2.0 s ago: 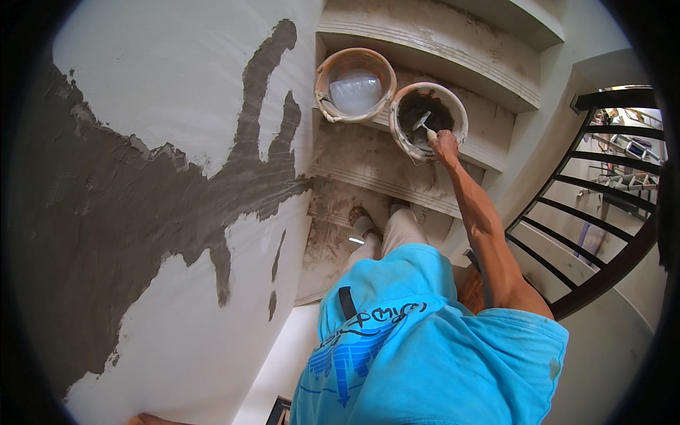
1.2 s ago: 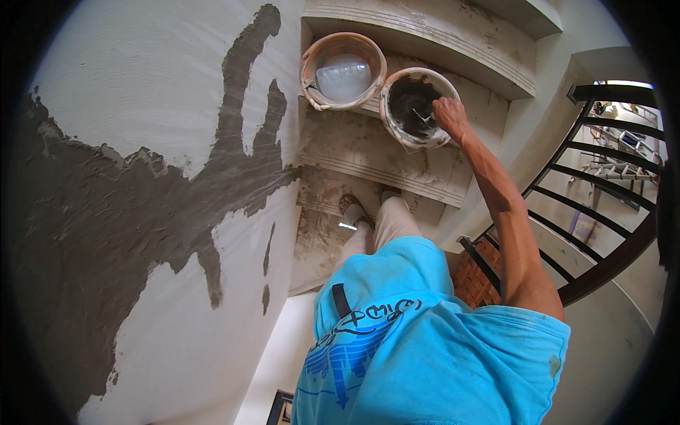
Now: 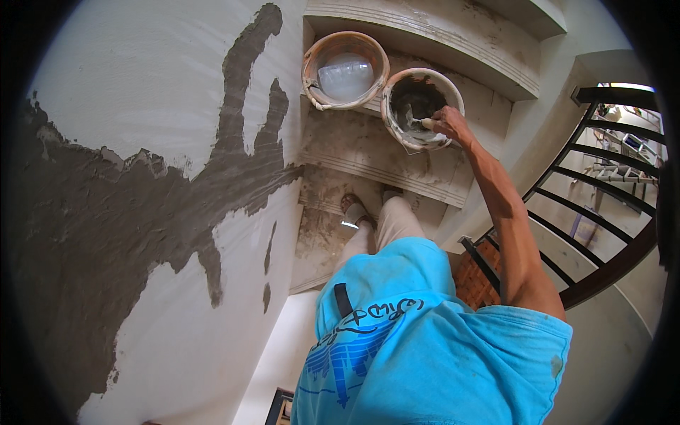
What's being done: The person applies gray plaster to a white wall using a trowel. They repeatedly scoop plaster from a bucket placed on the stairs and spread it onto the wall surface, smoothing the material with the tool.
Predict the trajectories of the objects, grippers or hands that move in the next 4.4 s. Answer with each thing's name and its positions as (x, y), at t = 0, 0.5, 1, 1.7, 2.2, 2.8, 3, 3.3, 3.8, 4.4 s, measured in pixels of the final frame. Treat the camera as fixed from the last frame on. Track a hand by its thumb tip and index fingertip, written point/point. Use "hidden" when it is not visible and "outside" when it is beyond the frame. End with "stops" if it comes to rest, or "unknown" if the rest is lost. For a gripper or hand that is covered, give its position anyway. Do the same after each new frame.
metal trowel with wooden handle: (413, 120) (423, 122) (372, 147) (244, 218) (237, 220) (213, 232) (195, 230) (196, 219) (209, 209) (216, 203)
right hand: (431, 126)/(434, 119) (457, 150)/(445, 137) (423, 187)/(402, 163) (308, 260)/(293, 230) (293, 265)/(277, 235) (260, 252)/(244, 227) (251, 246)/(234, 226) (249, 234)/(227, 219) (261, 225)/(241, 209) (265, 218)/(246, 203)

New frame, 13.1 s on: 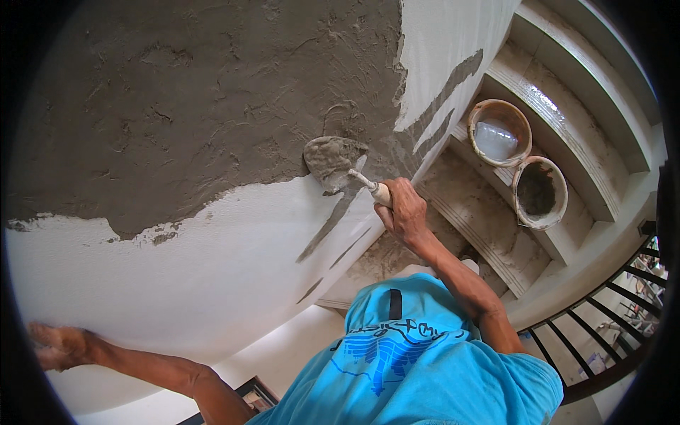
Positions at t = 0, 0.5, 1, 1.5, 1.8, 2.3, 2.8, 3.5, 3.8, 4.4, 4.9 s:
metal trowel with wooden handle: (341, 167) (355, 161) (365, 159) (369, 161) (350, 165) (354, 166) (344, 152) (358, 142) (371, 146) (314, 182) (325, 184)
right hand: (380, 203)/(382, 186) (384, 203)/(388, 184) (385, 204)/(391, 187) (386, 202)/(393, 187) (374, 206)/(380, 190) (378, 210)/(383, 193) (368, 201)/(374, 183) (374, 195)/(381, 178) (380, 201)/(389, 185) (356, 223)/(360, 203) (366, 221)/(367, 203)

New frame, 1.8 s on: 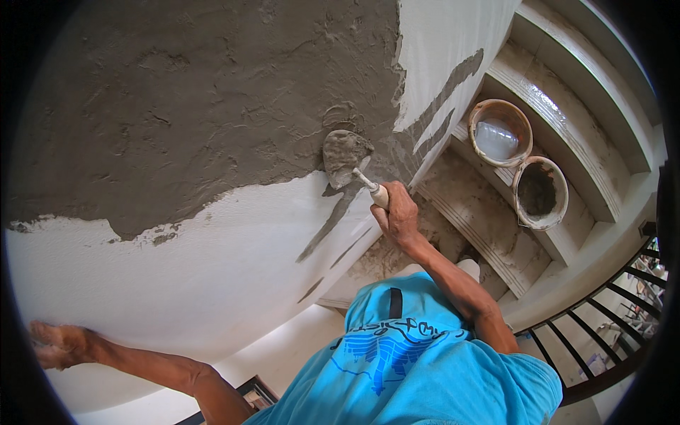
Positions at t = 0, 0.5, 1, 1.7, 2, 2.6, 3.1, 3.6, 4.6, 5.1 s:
metal trowel with wooden handle: (350, 165) (354, 167) (344, 153) (358, 143) (371, 146) (314, 182) (325, 184) (357, 157) (372, 146) (354, 168)
right hand: (374, 206)/(380, 190) (378, 211)/(383, 193) (368, 201)/(373, 183) (374, 195)/(381, 178) (380, 201)/(389, 185) (355, 223)/(360, 203) (365, 221)/(367, 203) (380, 200)/(385, 183) (391, 196)/(397, 178) (385, 205)/(389, 187)

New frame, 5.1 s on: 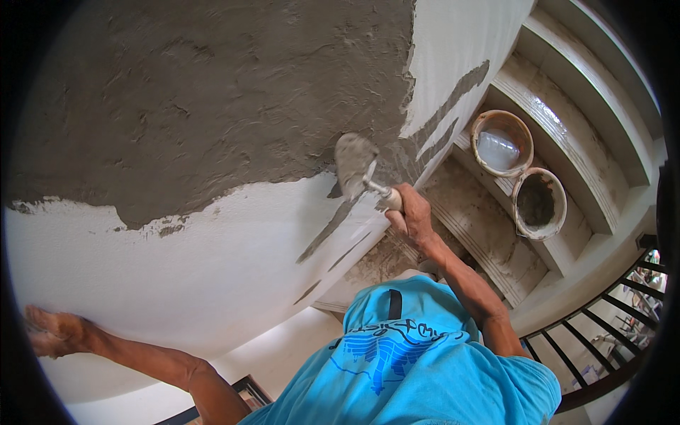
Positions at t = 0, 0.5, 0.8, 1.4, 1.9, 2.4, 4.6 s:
metal trowel with wooden handle: (358, 171) (334, 167) (353, 136) (319, 179) (359, 168) (348, 169) (366, 169)
right hand: (387, 209)/(392, 192) (373, 208)/(376, 189) (380, 192)/(386, 171) (343, 230)/(353, 212) (361, 226)/(373, 213) (354, 222)/(364, 210) (372, 217)/(378, 207)

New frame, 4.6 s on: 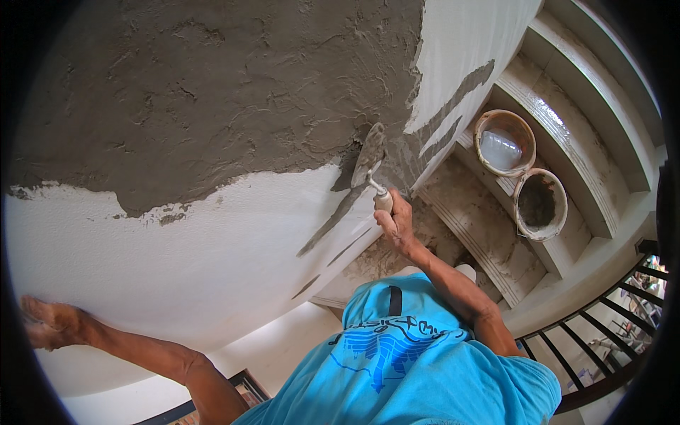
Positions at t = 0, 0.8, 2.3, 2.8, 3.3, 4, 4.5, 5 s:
metal trowel with wooden handle: (370, 164) (329, 172) (333, 158) (340, 160) (369, 177) (517, 178) (573, 201) (536, 214)
right hand: (374, 212)/(381, 202) (361, 214)/(365, 196) (364, 211)/(369, 192) (369, 213)/(375, 195) (400, 231)/(408, 215) (513, 233)/(507, 218) (553, 244)/(564, 229) (531, 244)/(536, 236)

